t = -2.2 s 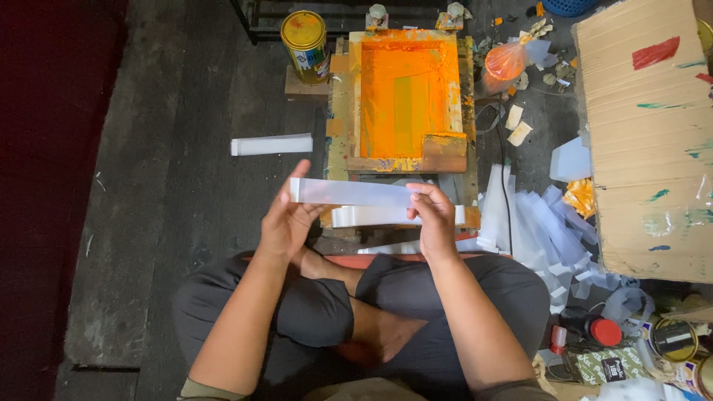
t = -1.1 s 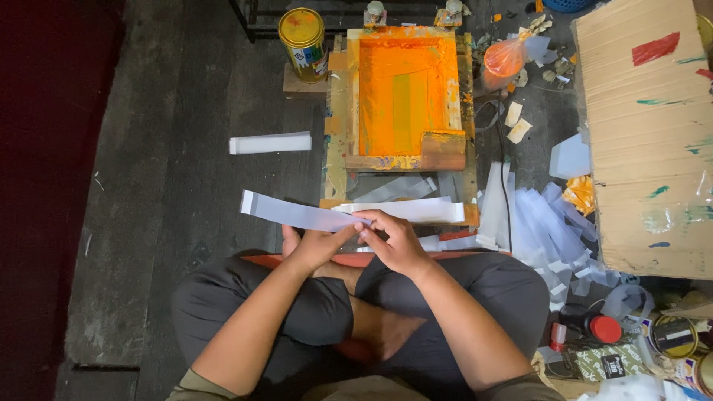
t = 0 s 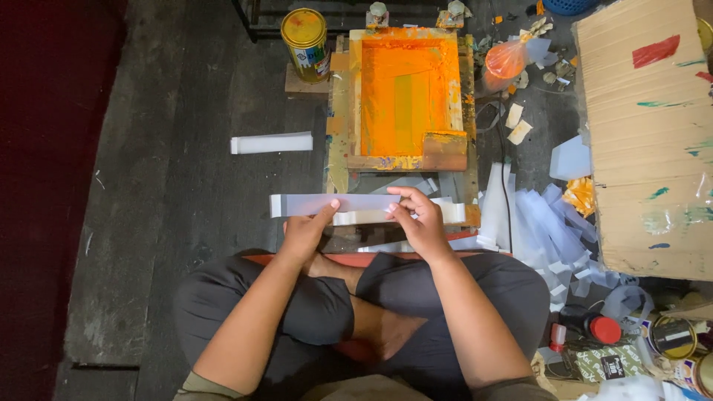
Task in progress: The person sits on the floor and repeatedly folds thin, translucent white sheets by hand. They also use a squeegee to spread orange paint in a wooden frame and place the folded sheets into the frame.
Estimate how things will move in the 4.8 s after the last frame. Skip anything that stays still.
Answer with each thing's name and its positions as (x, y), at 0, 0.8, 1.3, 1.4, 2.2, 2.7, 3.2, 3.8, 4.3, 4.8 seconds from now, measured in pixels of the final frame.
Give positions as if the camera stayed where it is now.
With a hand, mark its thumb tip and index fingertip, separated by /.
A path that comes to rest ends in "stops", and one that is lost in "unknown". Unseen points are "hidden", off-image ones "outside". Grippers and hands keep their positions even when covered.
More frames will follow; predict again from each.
translucent white plastic strip: (338, 204) (345, 191) (357, 201) (359, 205) (376, 255) (371, 286) (362, 286) (377, 265) (412, 197) (411, 132)
wooden screen frame with orange paint: (408, 100) (408, 100) (408, 100) (408, 100) (408, 100) (408, 100) (408, 100) (405, 99) (413, 72) (410, 65)
wooden squeegee: (444, 149) (444, 149) (444, 149) (444, 149) (444, 149) (444, 149) (444, 149) (438, 148) (463, 95) (464, 82)
left hand: (336, 214)/(325, 221) (304, 182)/(309, 183) (312, 194)/(309, 189) (315, 198)/(311, 192) (345, 269)/(352, 250) (366, 316)/(371, 304) (362, 297)/(372, 284) (363, 286)/(372, 273) (398, 219)/(406, 203) (401, 163)/(382, 147)
right hand: (391, 206)/(386, 192) (396, 204)/(397, 190) (405, 200)/(408, 196) (407, 202)/(411, 198) (420, 206)/(425, 200) (396, 209)/(401, 203) (409, 182)/(412, 162) (428, 180)/(434, 138) (441, 121)/(454, 96) (445, 106)/(455, 84)

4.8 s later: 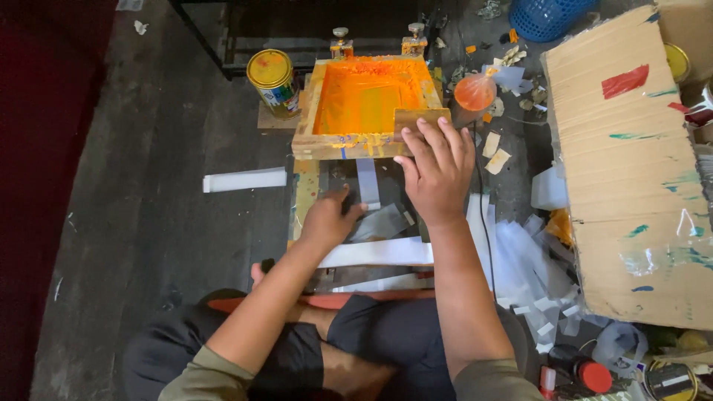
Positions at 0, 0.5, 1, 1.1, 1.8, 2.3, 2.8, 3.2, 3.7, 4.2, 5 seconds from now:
wooden screen frame with orange paint: (371, 106) (371, 104) (372, 109) (373, 111) (373, 135) stops
wooden squeegee: (421, 125) (422, 122) (420, 133) (420, 136) (409, 183) (416, 175) (374, 123) (376, 159) (375, 197) (379, 190) (370, 145)
left hand: (364, 206)/(347, 188) (387, 230)/(378, 202) (385, 231)/(377, 207) (385, 232)/(378, 207) (334, 221)/(316, 193) (344, 203)/(321, 172) (343, 134)/(316, 113) (340, 180)/(317, 151) (336, 239)/(321, 210) (342, 208)/(321, 178) (348, 159)/(325, 128)
right hand: (396, 154)/(404, 133) (394, 152)/(405, 129) (397, 165)/(405, 140) (398, 169)/(406, 140) (397, 215)/(389, 174) (411, 187)/(406, 179) (377, 131)/(362, 113) (375, 174)/(358, 151) (364, 217)/(362, 198) (373, 202)/(363, 191) (363, 157)/(351, 131)

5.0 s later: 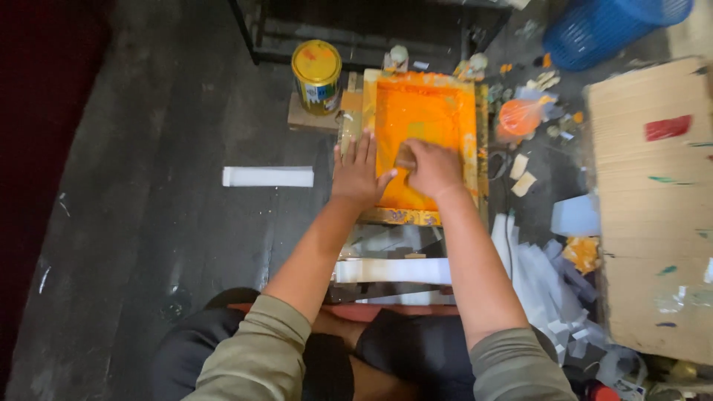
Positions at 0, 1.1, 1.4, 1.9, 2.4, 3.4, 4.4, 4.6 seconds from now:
wooden squeegee: (414, 158) (415, 215) (422, 180) (417, 145) (416, 212) (423, 140) (476, 223) (492, 215)
left hand: (396, 171)/(373, 136) (398, 253)/(371, 219) (398, 196)/(376, 164) (399, 161)/(379, 128) (392, 232)/(374, 200) (395, 181)/(376, 151) (372, 258)/(363, 230) (363, 287)/(359, 254)
right hand: (413, 172)/(402, 143) (409, 229)/(406, 203) (417, 187)/(410, 179) (414, 157)/(406, 129) (419, 225)/(402, 202) (424, 149)/(410, 133) (472, 237)/(467, 204) (487, 235)/(477, 204)

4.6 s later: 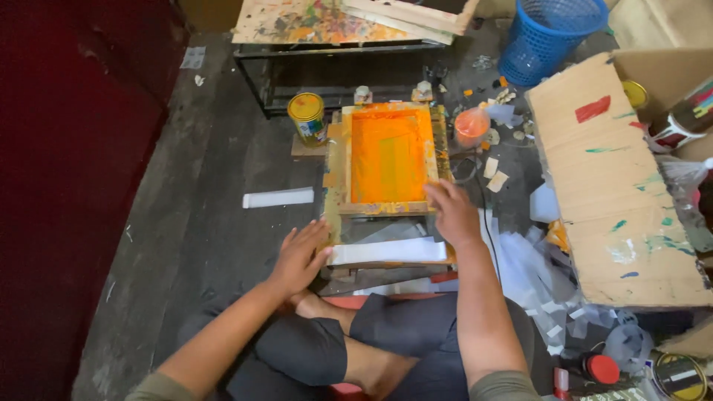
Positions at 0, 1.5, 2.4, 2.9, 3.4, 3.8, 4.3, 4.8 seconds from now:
translucent white plastic strip: hidden (397, 199) (383, 206) (376, 239) (371, 236) (367, 228) (377, 226) (353, 209)
wooden squeegee: (441, 194) (432, 167) (434, 168) (428, 191) stops
left hand: (331, 249)/(329, 227) (387, 225)/(386, 214) (361, 231)/(361, 229) (327, 236)/(323, 230) (324, 234)/(322, 229) (330, 230)/(330, 229) (337, 234)/(337, 235) (314, 224)/(314, 225)
right hand: (441, 212)/(424, 185) (411, 189)/(410, 176) (412, 188)/(425, 163) (410, 210)/(414, 179) (382, 230)/(382, 189) (342, 245)/(340, 222) (354, 227)/(348, 221) (390, 204)/(388, 196)

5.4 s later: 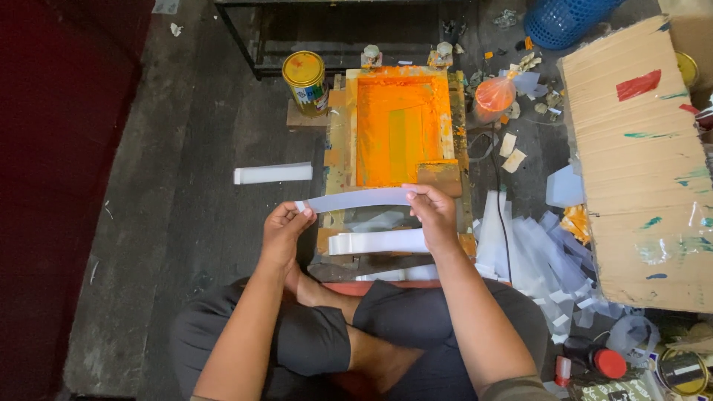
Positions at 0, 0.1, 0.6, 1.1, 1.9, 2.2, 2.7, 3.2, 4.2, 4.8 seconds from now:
translucent white plastic strip: (356, 198) (356, 198) (354, 201) (356, 203) (342, 204) (312, 223) (315, 230) (322, 220) (365, 203) (377, 211)
left hand: (309, 211)/(305, 208) (309, 211)/(305, 208) (306, 210)/(306, 208) (306, 211)/(307, 200) (285, 210)/(303, 186) (329, 223)/(336, 202) (348, 234)/(348, 222) (337, 222)/(330, 232) (325, 216)/(330, 217) (332, 219)/(340, 223)
right hand: (409, 194)/(406, 184) (407, 194)/(406, 185) (410, 195)/(407, 187) (403, 200)/(403, 187) (397, 200)/(395, 194) (364, 222)/(364, 214) (347, 238)/(347, 226) (376, 215)/(375, 204) (421, 191)/(419, 187) (375, 217)/(372, 223)

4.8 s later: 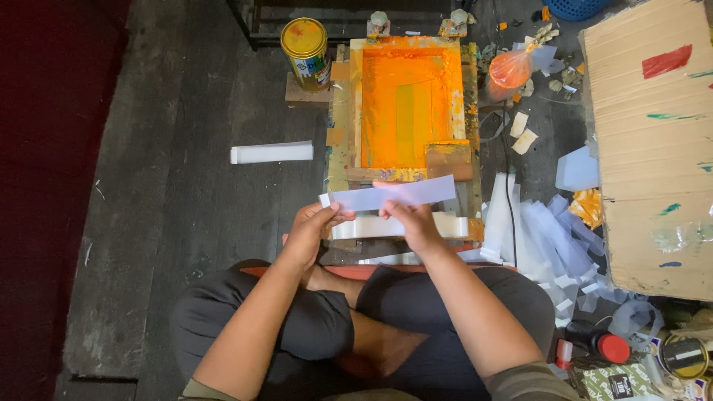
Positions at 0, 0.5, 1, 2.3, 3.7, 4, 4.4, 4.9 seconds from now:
translucent white plastic strip: (388, 195) (399, 222) (401, 223) (352, 189) (364, 239) (363, 239) (359, 231) (353, 231)
left hand: (338, 203)/(346, 207) (356, 224)/(359, 222) (365, 228)/(370, 222) (304, 193)/(304, 192) (310, 238)/(307, 219) (311, 235)/(306, 218) (307, 226)/(295, 214) (301, 229)/(290, 207)
right hand: (384, 202)/(381, 208) (361, 223)/(346, 199) (369, 219)/(346, 210) (403, 198)/(399, 196) (410, 246)/(415, 226) (408, 249)/(418, 220) (415, 239)/(416, 226) (413, 238)/(413, 228)

